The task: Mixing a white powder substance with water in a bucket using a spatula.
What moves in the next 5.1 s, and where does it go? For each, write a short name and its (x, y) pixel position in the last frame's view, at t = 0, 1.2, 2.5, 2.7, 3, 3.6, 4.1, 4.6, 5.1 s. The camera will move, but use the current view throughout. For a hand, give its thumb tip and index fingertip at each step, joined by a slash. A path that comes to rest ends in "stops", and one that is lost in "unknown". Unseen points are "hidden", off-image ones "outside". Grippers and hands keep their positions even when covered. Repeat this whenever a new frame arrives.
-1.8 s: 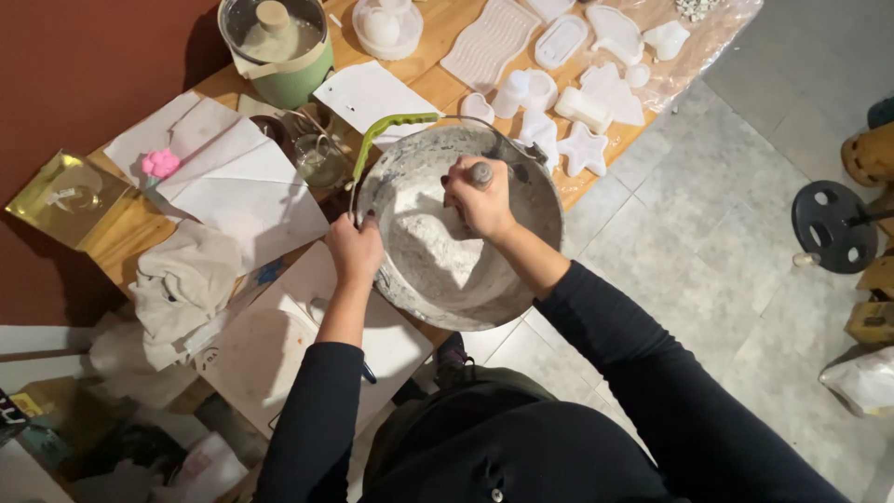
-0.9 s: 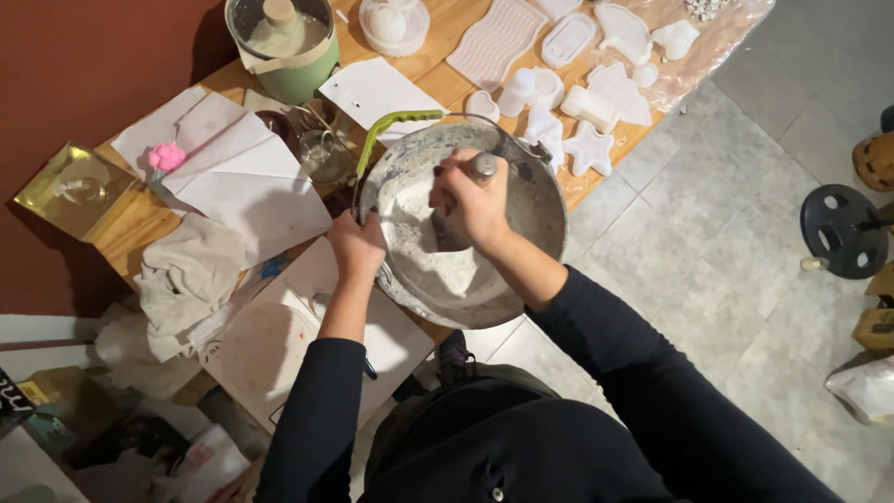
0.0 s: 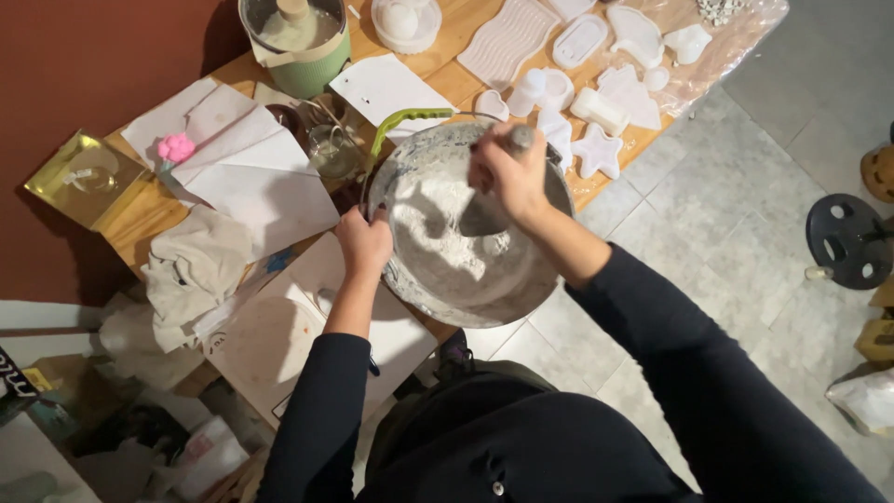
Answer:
metal spatula with gray handle: (496, 184) (482, 212) (525, 196) (488, 207) (442, 203) (503, 212) (523, 217) (450, 188) (517, 255)
right hand: (482, 144)/(485, 157) (465, 188)/(472, 197) (493, 166)/(502, 176) (465, 181)/(471, 190) (413, 168)/(414, 181) (481, 188)/(483, 194) (579, 180)/(562, 193) (462, 162)/(461, 181) (564, 242)/(553, 240)

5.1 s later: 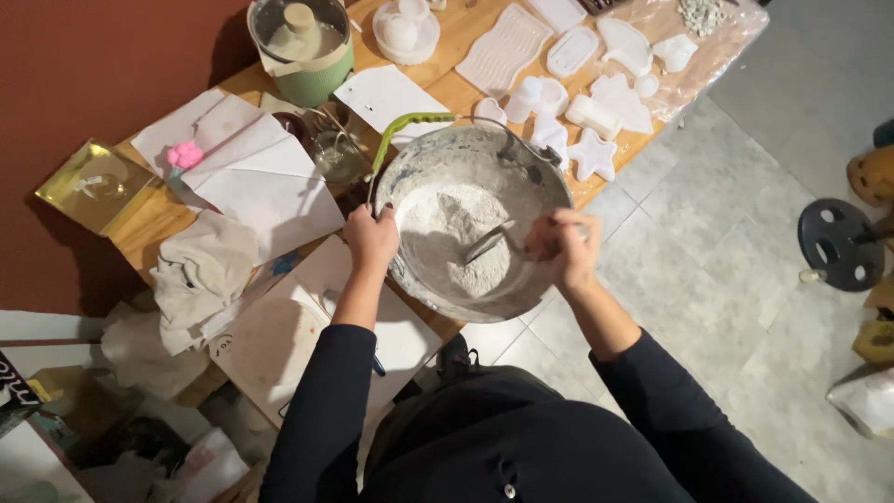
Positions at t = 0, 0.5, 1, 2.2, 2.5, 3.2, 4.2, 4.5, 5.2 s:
metal spatula with gray handle: (520, 240) (451, 182) (459, 254) (487, 193) (477, 214) (502, 163) (509, 168) (475, 197) (545, 237)
right hand: (564, 225)/(553, 224) (462, 148)/(449, 161) (474, 253)/(481, 261) (514, 167)/(499, 183) (490, 202)/(480, 217) (530, 141)/(523, 153) (545, 127)/(543, 149) (501, 165)/(501, 181) (572, 217)/(568, 216)

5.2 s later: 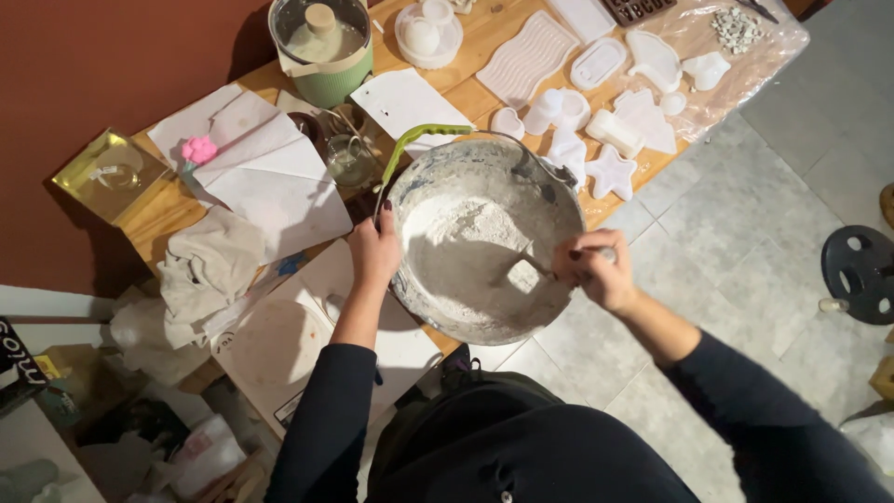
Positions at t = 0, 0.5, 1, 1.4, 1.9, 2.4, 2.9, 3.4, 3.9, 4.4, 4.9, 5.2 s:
metal spatula with gray handle: (553, 271) (486, 218) (469, 214) (446, 220) (518, 166) (555, 248) (536, 209) (542, 246) (546, 219) (520, 226) (518, 232) (508, 230)
left hand: (388, 206)/(388, 221) (387, 205)/(387, 212) (388, 205)/(387, 216) (389, 207)/(390, 219) (398, 224)/(391, 204) (399, 219)/(396, 201) (399, 223)/(398, 199) (401, 223)/(398, 201) (399, 226)/(398, 204) stops
right hand: (583, 254)/(578, 252) (503, 198)/(497, 212) (464, 220)/(452, 209) (460, 239)/(450, 247) (506, 161)/(506, 165) (561, 200)/(551, 216) (554, 165)/(546, 176) (532, 223)/(531, 242) (569, 181)/(555, 201) (522, 188)/(513, 210) (513, 207)/(510, 227) (508, 192)/(501, 216)

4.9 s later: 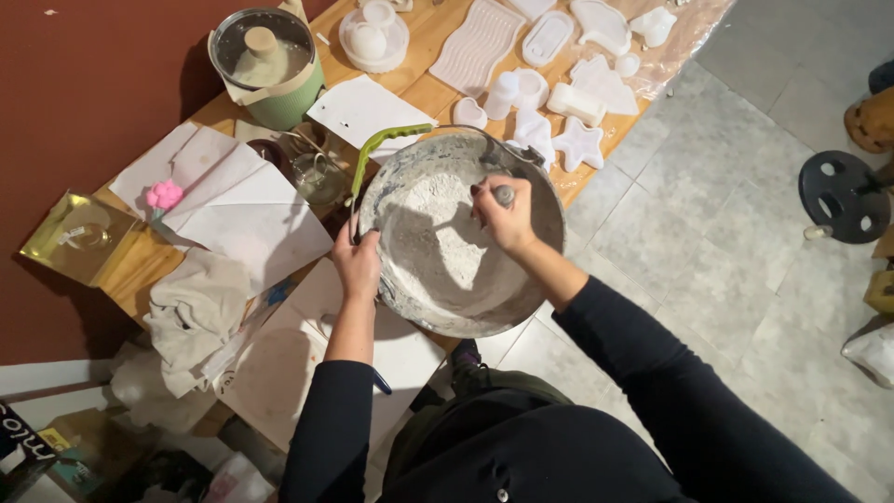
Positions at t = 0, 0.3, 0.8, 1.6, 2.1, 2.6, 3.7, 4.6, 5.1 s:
metal spatula with gray handle: (490, 212) (478, 212) (440, 235) (505, 222) (441, 183) (511, 231) (501, 262) (425, 203) (486, 167)
right hand: (480, 188)/(482, 209) (471, 173)/(468, 199) (421, 212)/(420, 229) (544, 177)/(532, 193) (435, 156)/(435, 183) (549, 183)/(539, 211) (498, 253)/(505, 253) (456, 225)/(452, 230) (489, 167)/(485, 169)

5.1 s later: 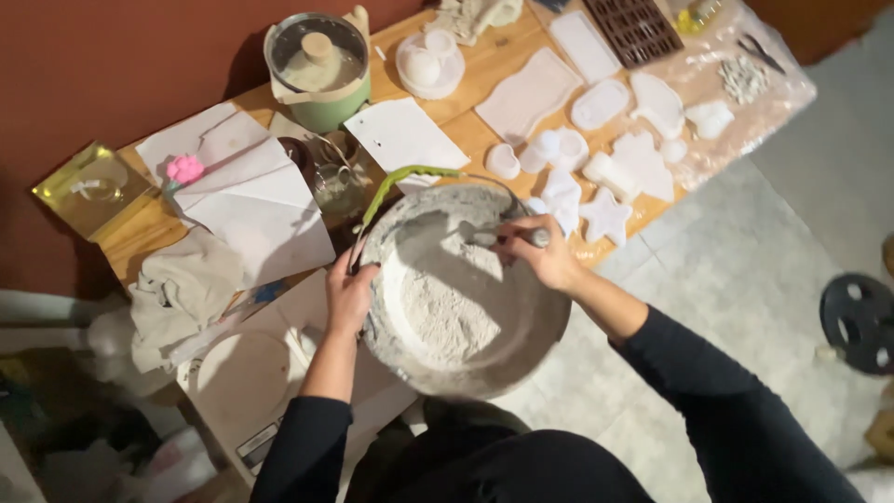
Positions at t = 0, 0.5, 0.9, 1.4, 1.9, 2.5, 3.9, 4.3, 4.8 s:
metal spatula with gray handle: (503, 239) (512, 292) (506, 311) (489, 284) (471, 290) (476, 297) (487, 287) (491, 298) (490, 287)
right hand: (506, 241)/(501, 240) (487, 300)/(479, 297) (503, 258)/(499, 275) (481, 281)/(483, 282) (465, 257)/(464, 271) (465, 272)/(462, 280) (469, 273)/(468, 277) (463, 262)/(466, 280) (475, 281)/(470, 279)

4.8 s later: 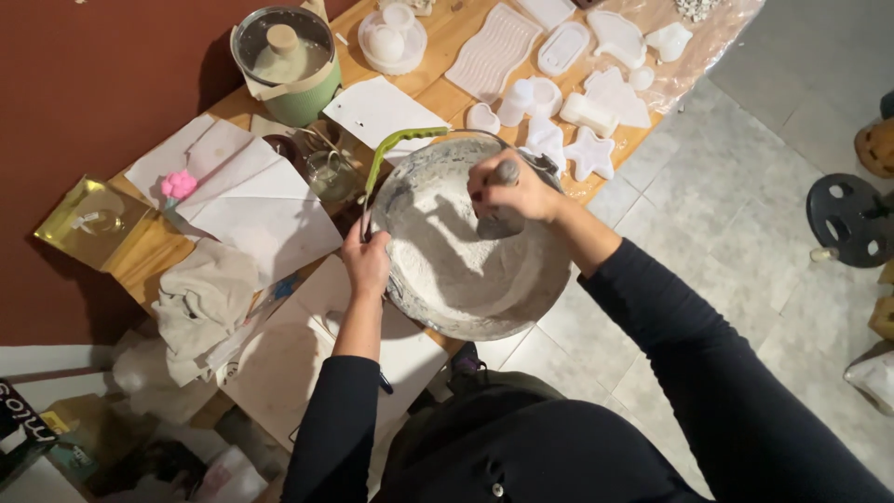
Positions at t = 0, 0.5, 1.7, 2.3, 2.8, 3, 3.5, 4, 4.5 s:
metal spatula with gray handle: (500, 203) (488, 173) (450, 189) (506, 263) (449, 176) (457, 186) (479, 161) (523, 221) (504, 175)
right hand: (485, 199)/(480, 200) (494, 142)/(488, 147) (444, 178)/(444, 187) (512, 249)/(500, 256) (452, 183)/(447, 175) (455, 202)/(429, 202) (483, 169)/(483, 171) (507, 192)/(509, 205) (512, 167)/(514, 170)

